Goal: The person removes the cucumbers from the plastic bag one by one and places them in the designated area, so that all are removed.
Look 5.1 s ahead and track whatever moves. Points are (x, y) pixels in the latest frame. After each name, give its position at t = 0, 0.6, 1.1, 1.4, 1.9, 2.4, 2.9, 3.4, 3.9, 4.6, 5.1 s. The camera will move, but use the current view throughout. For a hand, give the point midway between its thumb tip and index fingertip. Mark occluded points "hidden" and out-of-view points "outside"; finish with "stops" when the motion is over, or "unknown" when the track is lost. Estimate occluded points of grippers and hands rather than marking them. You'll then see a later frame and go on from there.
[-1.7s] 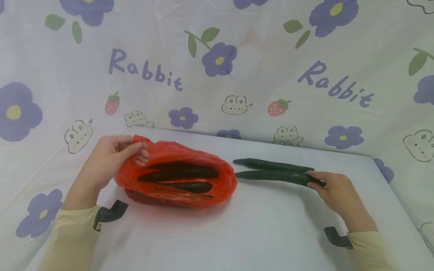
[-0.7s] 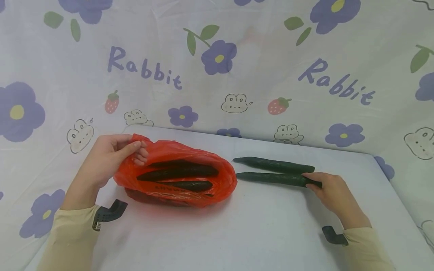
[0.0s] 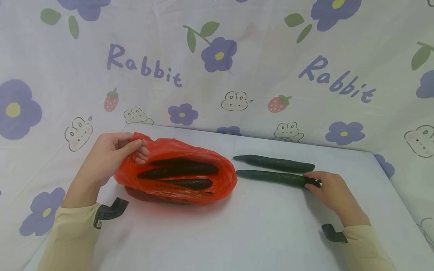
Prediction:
right hand: (300, 178) (301, 179) (301, 178) (301, 177) (298, 170) (293, 167) (273, 158) (260, 157) (248, 156) (231, 160) (215, 177)

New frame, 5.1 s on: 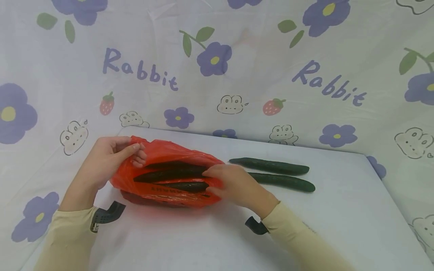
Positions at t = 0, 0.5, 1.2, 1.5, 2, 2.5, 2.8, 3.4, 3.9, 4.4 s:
right hand: (211, 179) (205, 193) (203, 187) (198, 178) (195, 181) (194, 185) (196, 184) (196, 184) (196, 183) (196, 178)

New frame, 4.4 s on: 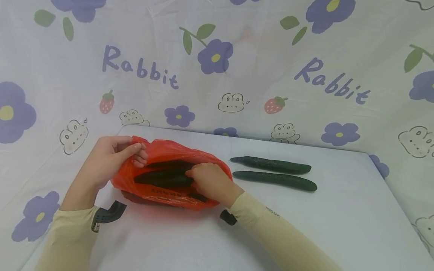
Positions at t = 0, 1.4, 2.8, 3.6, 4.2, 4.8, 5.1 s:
long green cucumber: (174, 181) (183, 173) (210, 166) (231, 166) (247, 164) (265, 166) (276, 167)
right hand: (197, 177) (209, 170) (242, 165) (264, 166) (280, 167) (296, 170) (307, 170)

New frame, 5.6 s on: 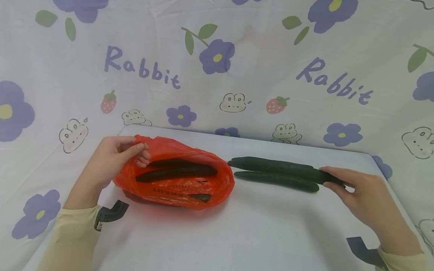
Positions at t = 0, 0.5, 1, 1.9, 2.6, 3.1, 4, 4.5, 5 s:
long green cucumber: (288, 169) (291, 181) (287, 190) (282, 194) (281, 195) (281, 194) (289, 197) stops
right hand: (315, 174) (317, 184) (310, 190) (304, 190) (303, 192) (304, 190) (274, 168) (247, 164) (223, 163)

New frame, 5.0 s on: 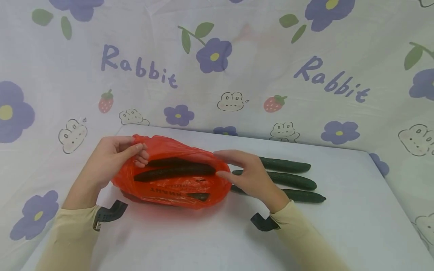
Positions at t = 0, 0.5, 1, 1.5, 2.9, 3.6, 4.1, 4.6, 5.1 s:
curved dark green cucumber: (193, 196) (193, 196) (193, 196) (193, 196) (185, 197) (185, 190) (185, 189) (181, 188) (179, 183)
right hand: (220, 162) (204, 168) (196, 179) (195, 187) (191, 192) (196, 184) (195, 185) (196, 181) (197, 175)

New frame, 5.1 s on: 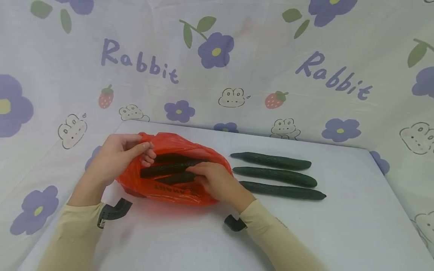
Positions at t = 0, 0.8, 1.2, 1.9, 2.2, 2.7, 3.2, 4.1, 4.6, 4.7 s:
curved dark green cucumber: (180, 178) (187, 167) (192, 162) (208, 160) (216, 162) (232, 164) (250, 166) (285, 174) (294, 182) (294, 183)
right hand: (198, 172) (205, 162) (213, 157) (232, 158) (240, 160) (256, 162) (272, 164) (310, 174) (316, 181) (315, 183)

